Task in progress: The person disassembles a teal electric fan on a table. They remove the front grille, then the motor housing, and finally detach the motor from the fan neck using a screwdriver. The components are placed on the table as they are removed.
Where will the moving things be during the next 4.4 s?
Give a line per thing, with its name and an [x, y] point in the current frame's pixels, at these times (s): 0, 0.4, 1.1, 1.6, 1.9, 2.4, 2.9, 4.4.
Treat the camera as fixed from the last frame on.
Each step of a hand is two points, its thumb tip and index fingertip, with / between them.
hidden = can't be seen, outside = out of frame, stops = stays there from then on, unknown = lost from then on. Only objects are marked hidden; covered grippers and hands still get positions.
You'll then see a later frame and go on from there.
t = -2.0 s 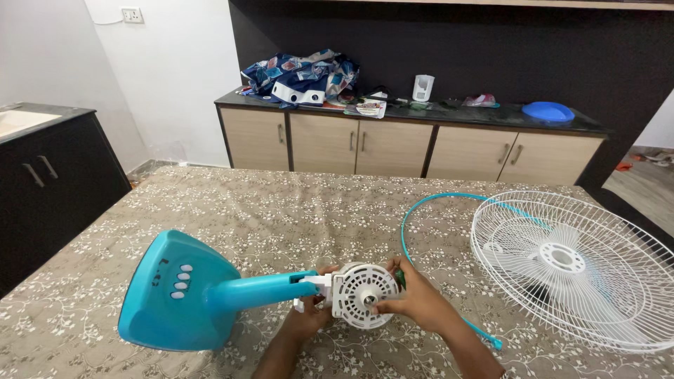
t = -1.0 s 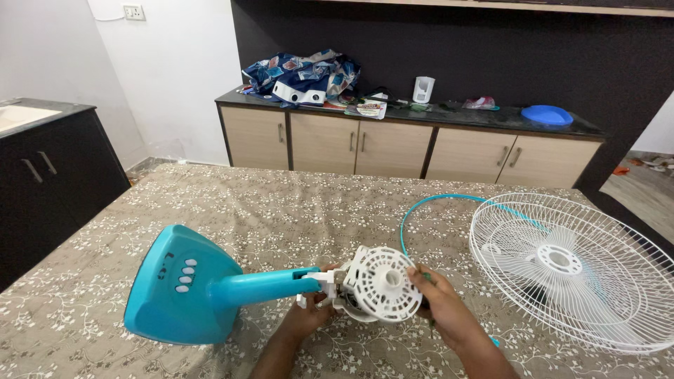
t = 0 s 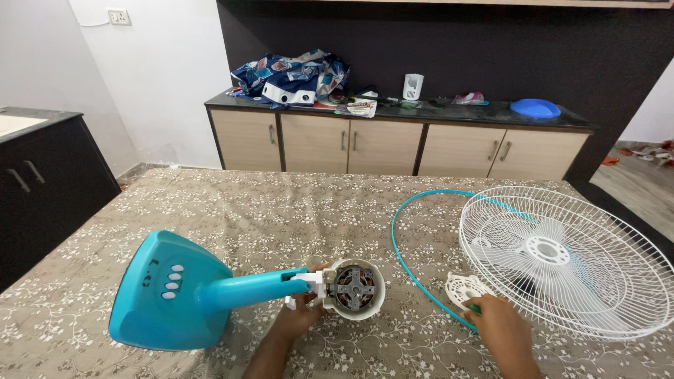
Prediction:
teal fan base with neck: [193, 295] [192, 294] [192, 294] [194, 292] [194, 294] [191, 292] [193, 291] [207, 276]
round white perforated motor cover: [469, 292] [468, 293] [465, 290] [494, 245] [539, 250] [531, 284] stops
white cylindrical motor housing: [355, 290] [355, 290] [355, 290] [355, 290] [355, 290] [355, 290] [353, 277] [356, 275]
green-handled screwdriver: [475, 307] [477, 306] [473, 304] [544, 280] [558, 266] [474, 275] [383, 302] hidden
left hand: [328, 306]/[322, 268] [331, 305]/[323, 268] [331, 308]/[324, 269] [328, 308]/[325, 267] [331, 307]/[326, 267] [328, 307]/[323, 266] [331, 306]/[309, 265] [271, 278]/[277, 262]
right hand: [459, 315]/[465, 309] [462, 315]/[468, 300] [453, 308]/[464, 310] [512, 277]/[512, 277] [536, 269]/[546, 272] [439, 291]/[455, 245] [353, 314]/[382, 259] [370, 304]/[381, 295]

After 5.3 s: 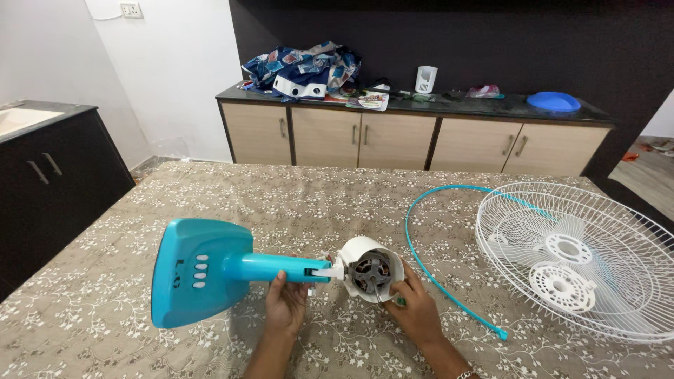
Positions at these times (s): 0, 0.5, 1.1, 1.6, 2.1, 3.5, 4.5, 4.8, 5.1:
teal fan base with neck: [221, 270] [218, 269] [220, 259] [229, 239] [241, 221] [270, 220] [285, 217] [282, 216] [274, 218]
white cylindrical motor housing: [371, 270] [372, 279] [362, 296] [344, 331] [332, 323] [339, 314] [339, 320] [341, 314] [341, 313]
green-handled screwdriver: [400, 301] [401, 303] [401, 306] [392, 304] [381, 303] [421, 288] stops
metal fan motor: [373, 273] [372, 280] [356, 300] [338, 333] [321, 327] [304, 321] hidden hidden hidden
left hand: [281, 271]/[291, 260] [270, 275]/[290, 259] [246, 278]/[270, 257] [239, 272]/[273, 253] [257, 259]/[267, 245] [268, 271]/[266, 249] stops
right hand: [383, 302]/[393, 291] [407, 271]/[410, 257] [403, 280]/[381, 291] [392, 298]/[357, 279] [362, 319]/[360, 288] [363, 345]/[364, 286] [369, 356]/[366, 280] [370, 349]/[373, 280] [367, 352]/[371, 285]

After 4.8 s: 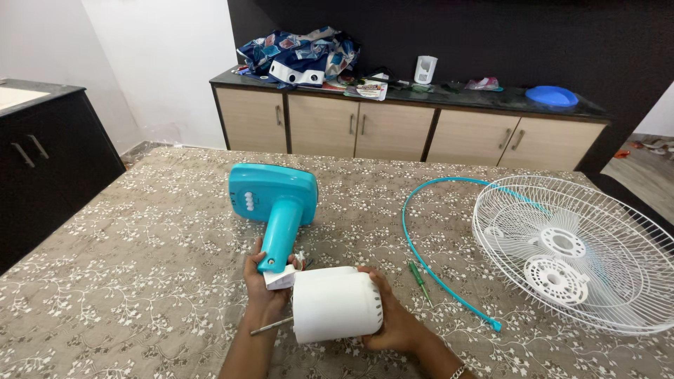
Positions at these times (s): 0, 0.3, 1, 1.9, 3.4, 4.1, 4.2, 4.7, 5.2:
teal fan base with neck: [277, 205] [269, 208] [250, 210] [221, 214] [213, 234] [218, 252] [218, 256] [223, 246] [220, 250]
white cylindrical motor housing: [337, 305] [337, 304] [434, 237] [619, 258] [620, 272] stops
green-handled screwdriver: [418, 279] [418, 279] [418, 279] [418, 279] [402, 262] [412, 259] [410, 261] [395, 257] [396, 252]
metal fan motor: hidden hidden [315, 295] [322, 283] [345, 271] [364, 266] stops
left hand: [264, 256]/[260, 237] [262, 256]/[259, 237] [248, 259]/[250, 242] [253, 258]/[248, 247] [270, 256]/[282, 253] [285, 275]/[289, 257] [288, 275]/[290, 258] [279, 258]/[297, 257] [286, 266]/[282, 255]
right hand: [365, 340]/[370, 271] [363, 343]/[367, 276] [456, 265]/[489, 231] [585, 283]/[662, 278] [405, 267]/[404, 265] [400, 255]/[389, 259] [399, 255]/[387, 262] [383, 256]/[391, 270] [389, 249]/[385, 265]

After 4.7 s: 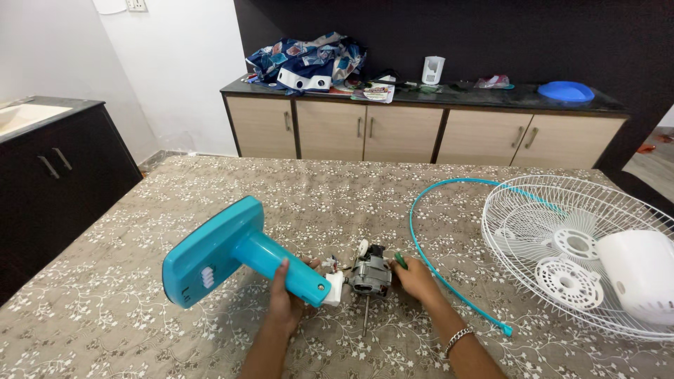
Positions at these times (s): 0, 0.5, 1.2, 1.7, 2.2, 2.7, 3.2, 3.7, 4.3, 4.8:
teal fan base with neck: [231, 252] [228, 256] [230, 256] [225, 254] [223, 253] [222, 254] [223, 253] [221, 251] [216, 252] [213, 254]
green-handled screwdriver: [401, 261] [402, 256] [418, 263] [410, 258] [412, 269] [403, 272] [406, 270] [409, 267] [403, 269] [400, 266]
left hand: [285, 263]/[303, 262] [292, 271]/[289, 260] [282, 270]/[294, 264] [282, 270]/[294, 265] [276, 270]/[284, 263] [274, 269]/[285, 263] [275, 269]/[283, 263] [274, 270]/[286, 263] [269, 268]/[279, 259] [265, 268]/[276, 258]
right hand: [390, 260]/[398, 273] [395, 252]/[391, 269] [400, 268]/[400, 261] [402, 259]/[398, 269] [401, 273]/[398, 265] [396, 271]/[394, 260] [402, 256]/[391, 270] [390, 275]/[394, 261] [388, 278]/[387, 263] [385, 272]/[383, 268]

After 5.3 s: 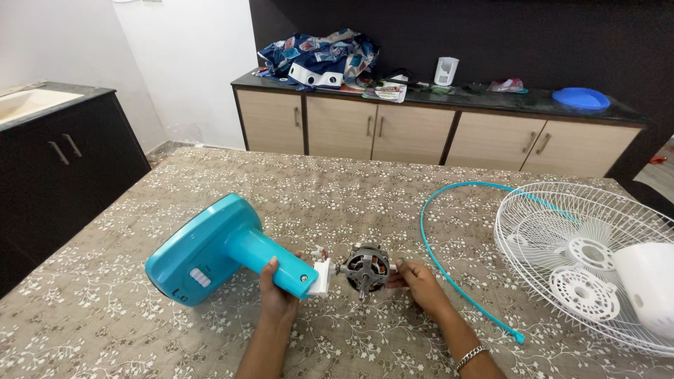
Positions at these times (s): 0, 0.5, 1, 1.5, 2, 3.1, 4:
green-handled screwdriver: [409, 269] [407, 271] [408, 272] [412, 275] [404, 273] [406, 275] [405, 281]
right hand: [399, 262]/[390, 276] [393, 278]/[390, 273] [394, 281]/[392, 270] [396, 280]/[393, 268] [394, 274]/[390, 275] [395, 277]/[396, 271] [394, 281]/[395, 270]

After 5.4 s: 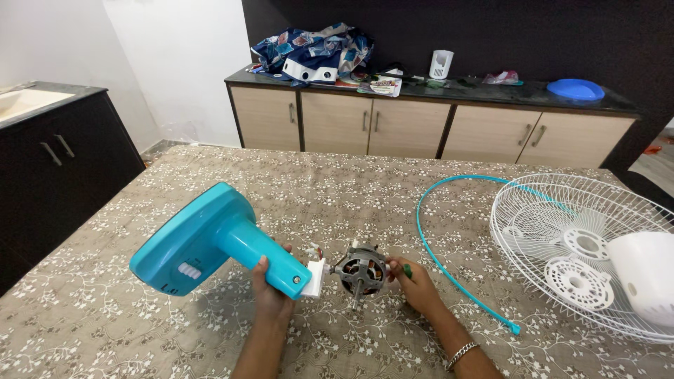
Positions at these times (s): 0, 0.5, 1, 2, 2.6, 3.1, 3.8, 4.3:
teal fan base with neck: [213, 239] [215, 237] [213, 230] [220, 244] [226, 240] [222, 233] [214, 255] [222, 257]
green-handled screwdriver: [406, 271] [402, 277] [409, 263] [420, 260] [408, 260] [408, 261] [383, 255] [405, 237]
metal fan motor: [362, 272] [360, 273] [365, 277] [371, 275] [369, 279] [366, 272] [364, 259] [380, 245]
left hand: [263, 259]/[271, 240] [261, 261]/[270, 242] [268, 263]/[270, 236] [278, 261]/[273, 237] [283, 260]/[280, 238] [276, 257]/[279, 238] [262, 252]/[280, 241] [280, 254]/[296, 237]
right hand: [395, 263]/[389, 273] [392, 271]/[395, 264] [397, 257]/[391, 276] [403, 256]/[396, 254] [395, 261]/[388, 264] [398, 261]/[392, 260] [353, 284]/[377, 237] [373, 273]/[390, 229]

